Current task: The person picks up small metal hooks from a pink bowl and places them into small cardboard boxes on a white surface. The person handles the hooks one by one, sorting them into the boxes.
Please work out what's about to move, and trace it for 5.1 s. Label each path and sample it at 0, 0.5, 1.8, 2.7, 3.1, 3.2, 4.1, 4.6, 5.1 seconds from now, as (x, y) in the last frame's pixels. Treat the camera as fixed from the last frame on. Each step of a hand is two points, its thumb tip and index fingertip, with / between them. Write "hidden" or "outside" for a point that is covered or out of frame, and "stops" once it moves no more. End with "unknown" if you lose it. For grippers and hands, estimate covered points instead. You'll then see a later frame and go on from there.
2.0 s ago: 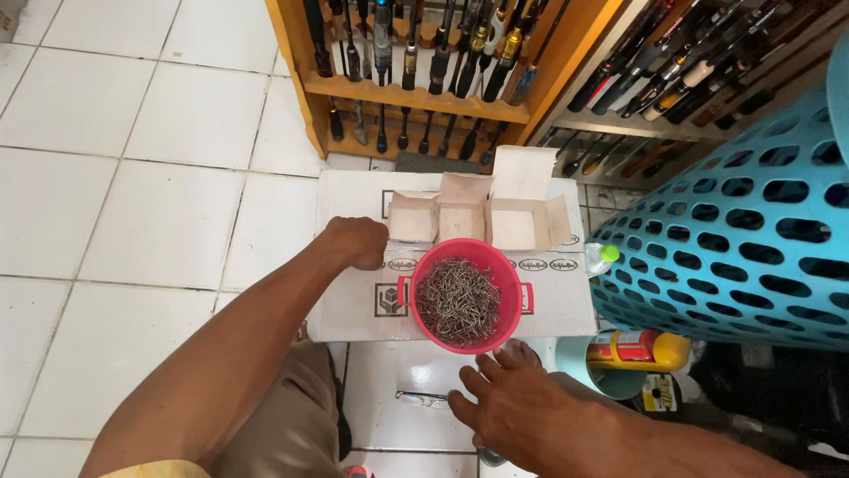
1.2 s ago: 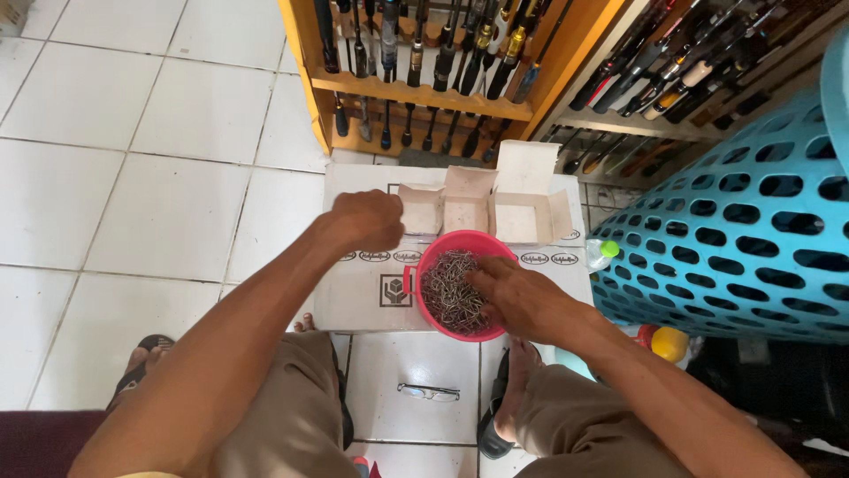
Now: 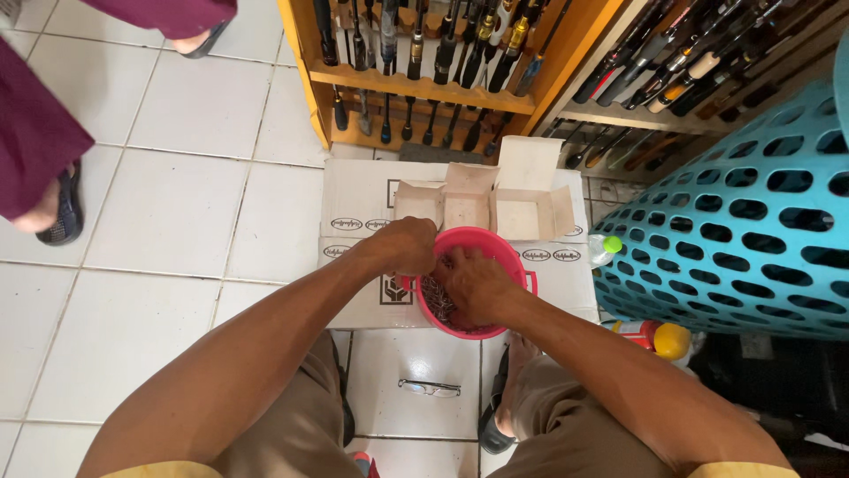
left hand: (424, 260)/(425, 262) (433, 262)/(427, 255) (429, 264)/(427, 257) (430, 262)/(429, 257) (425, 264)/(425, 256) (432, 270)/(432, 263) (525, 306)/(518, 287) unknown
right hand: (453, 323)/(439, 266) (454, 307)/(446, 271) (470, 296)/(453, 256) (484, 308)/(462, 275) (481, 313)/(455, 281) (478, 306)/(456, 278) (484, 290)/(481, 287) (483, 293)/(475, 280) (480, 306)/(479, 296)

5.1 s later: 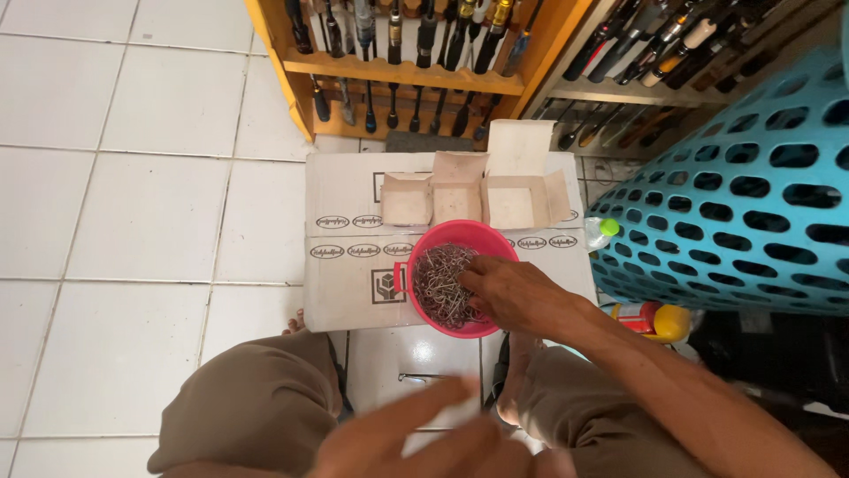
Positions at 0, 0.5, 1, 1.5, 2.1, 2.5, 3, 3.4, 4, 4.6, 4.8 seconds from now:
left hand: (470, 414)/(475, 424) (447, 396)/(452, 373) (451, 439)/(461, 406) (457, 444)/(473, 409) (451, 439)/(464, 393) (460, 448)/(464, 399) (447, 440)/(468, 404) (452, 439)/(486, 383) (454, 444)/(476, 390) (454, 421)/(473, 373) (438, 335)/(446, 315)
right hand: (473, 304)/(472, 293) (486, 300)/(461, 283) (494, 275)/(483, 277) (471, 297)/(451, 271) (464, 262)/(459, 266) (475, 267)/(469, 264) (471, 279)/(457, 272) (483, 266)/(467, 267) (482, 289)/(481, 272) (478, 281)/(474, 279) (490, 275)/(483, 277)

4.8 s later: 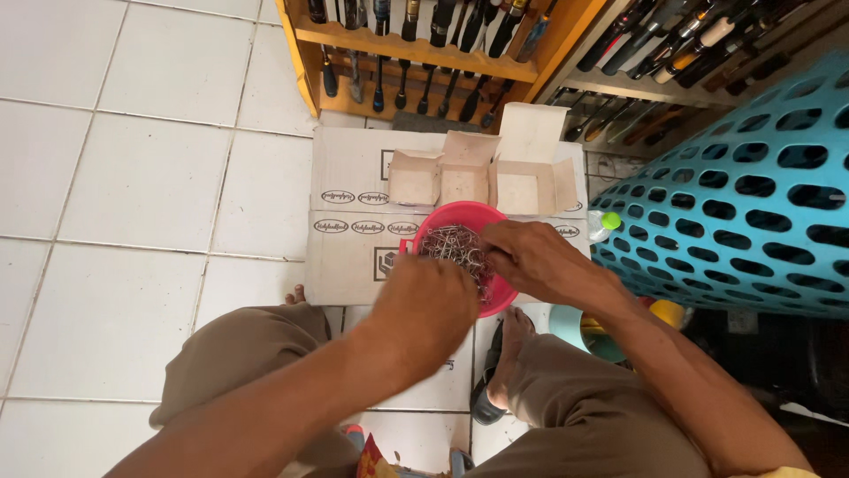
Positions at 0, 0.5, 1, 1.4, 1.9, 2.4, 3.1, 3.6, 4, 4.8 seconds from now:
large metal fishing hook: hidden hidden hidden hidden (489, 235) (524, 243) (516, 187) (512, 198) stops
small metal fishing hook: hidden hidden hidden hidden (469, 231) (453, 213) hidden hidden hidden hidden
left hand: (442, 311)/(451, 293) (467, 261)/(460, 256) (458, 248)/(470, 251) (463, 235)/(465, 251) (454, 231)/(456, 244) (422, 219)/(426, 208) (464, 209)/(457, 210) (440, 239)/(438, 229) (431, 238)/(432, 231) (434, 242)/(434, 237)
right hand: (496, 255)/(489, 257) (498, 255)/(494, 259) (503, 260)/(487, 246) (496, 259)/(483, 256) (492, 242)/(483, 245) (501, 235)/(488, 232) (532, 202)/(528, 203) (557, 194)/(557, 188) (491, 252)/(475, 244) (489, 243)/(476, 246)

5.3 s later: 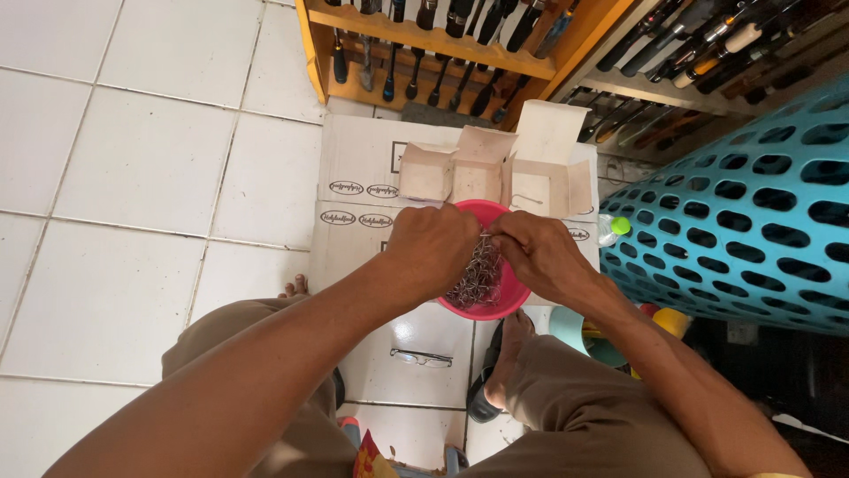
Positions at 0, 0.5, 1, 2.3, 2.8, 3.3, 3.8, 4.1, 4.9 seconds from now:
large metal fishing hook: (487, 234) hidden hidden (560, 194) (531, 189) stops
left hand: (449, 244)/(451, 238) (454, 259)/(455, 252) (451, 245)/(450, 239) (477, 225)/(467, 240) (463, 214)/(457, 233) (437, 236)/(434, 236) (440, 251)/(441, 250) (434, 253)/(434, 253) (463, 243)/(452, 253)
right hand: (500, 237)/(486, 240) (500, 245)/(488, 250) (518, 235)/(503, 239) (566, 188)/(563, 187) (559, 186)/(555, 176) (487, 258)/(472, 249) (456, 260)/(451, 256) (484, 258)/(478, 256) (496, 243)/(488, 248)

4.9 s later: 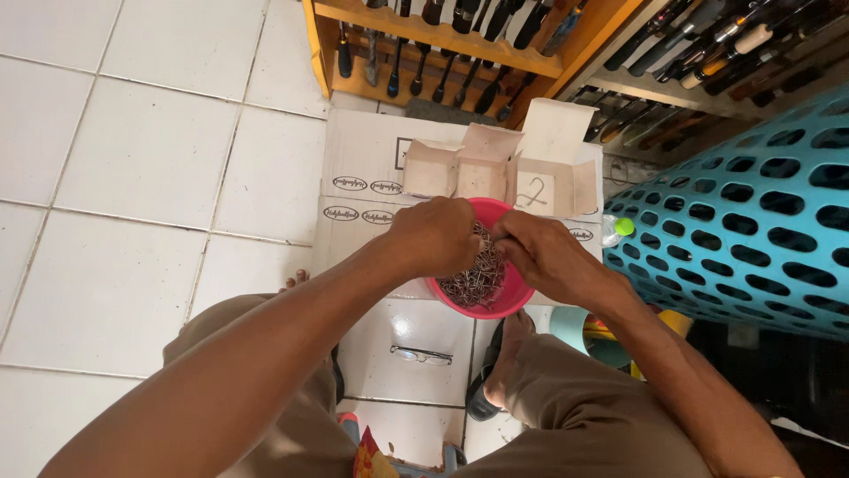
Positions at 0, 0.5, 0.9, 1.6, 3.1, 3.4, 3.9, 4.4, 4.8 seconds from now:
small metal fishing hook: hidden hidden hidden (483, 229) (429, 186) stops
left hand: (469, 242)/(457, 251) (466, 239)/(466, 246) (465, 250)/(462, 246) (465, 238)/(472, 248) (394, 189)/(401, 187) (405, 198)/(413, 193) (420, 210)/(427, 203) (430, 213)/(437, 217) (430, 216)/(436, 216)
right hand: (502, 242)/(494, 247) (499, 245)/(476, 245) (494, 234)/(482, 246) (495, 232)/(488, 235) (479, 254)/(472, 245) (488, 243)/(475, 237) (503, 234)/(490, 232) (513, 244)/(496, 245) (507, 243)/(495, 243)

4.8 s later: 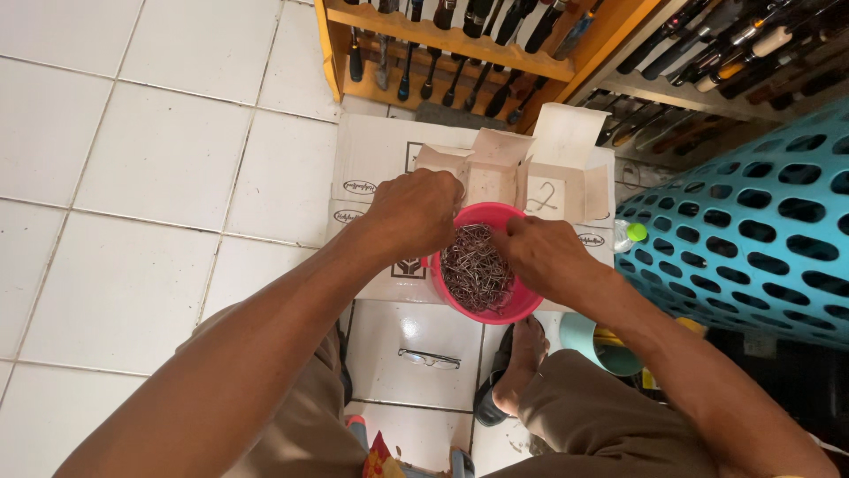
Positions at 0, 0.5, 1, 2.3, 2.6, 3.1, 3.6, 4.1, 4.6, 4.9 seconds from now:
left hand: (440, 220)/(447, 220) (444, 221)/(448, 223) (448, 221)/(450, 233) (482, 237)/(482, 251) (487, 245)/(487, 260) (493, 227)/(495, 239) (490, 229)/(497, 236) (486, 219)/(491, 227) (479, 221)/(481, 232) (473, 209)/(483, 219)
right hand: (517, 248)/(505, 248) (520, 230)/(512, 238) (502, 229)/(493, 232) (505, 214)/(498, 214) (503, 217)/(499, 217) (501, 223)/(495, 218) (501, 240)/(494, 240) (506, 238)/(503, 246) (507, 233)/(499, 242) (505, 237)/(497, 241)

